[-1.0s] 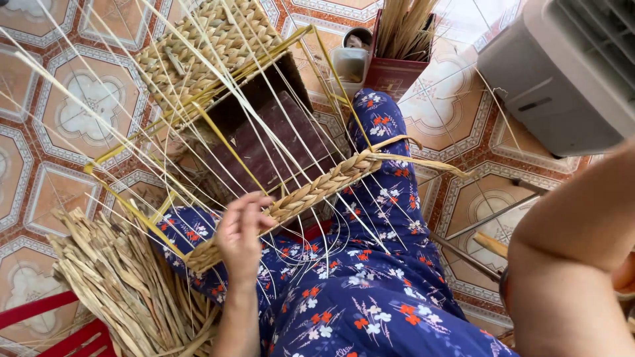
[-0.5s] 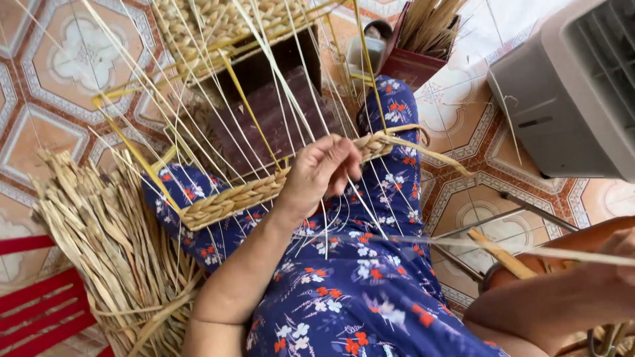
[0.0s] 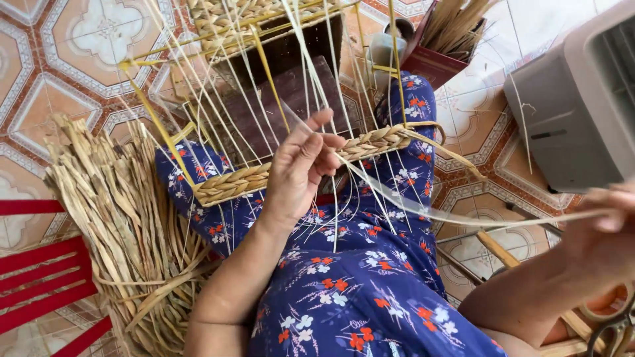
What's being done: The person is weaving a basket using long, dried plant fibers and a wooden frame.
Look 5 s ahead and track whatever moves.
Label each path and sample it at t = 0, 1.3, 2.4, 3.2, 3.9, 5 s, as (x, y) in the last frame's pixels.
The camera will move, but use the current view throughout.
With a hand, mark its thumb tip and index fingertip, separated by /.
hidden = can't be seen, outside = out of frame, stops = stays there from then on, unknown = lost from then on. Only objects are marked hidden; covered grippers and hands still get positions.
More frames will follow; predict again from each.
thin pale cane strand: (446, 218) (311, 139) (440, 127) (387, 131) (417, 138) (521, 155)
left hand: (319, 139)/(337, 120) (239, 111)/(263, 111) (412, 164)/(412, 144) (397, 144)/(393, 140) (347, 124)/(351, 132) (392, 131)/(395, 126)
right hand: outside (358, 172)/(360, 170) (470, 159)/(472, 160) (424, 173)/(424, 171) (485, 147)/(488, 145) (574, 153)/(571, 158)

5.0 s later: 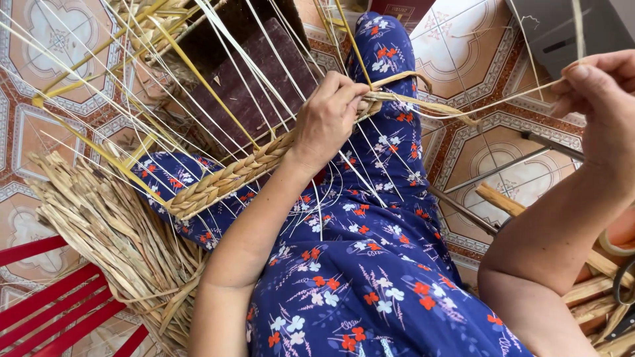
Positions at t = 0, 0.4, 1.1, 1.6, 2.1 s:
thin pale cane strand: (516, 96) (516, 73) hidden hidden hidden
left hand: (362, 98)/(364, 91) (356, 95)/(357, 90) (375, 73)/(391, 48) (381, 78)/(383, 40) (380, 58)/(373, 65)
right hand: (583, 79)/(580, 85) (599, 51)/(589, 60) (379, 82)/(382, 81) (388, 66)/(389, 60) (397, 92)/(399, 79)

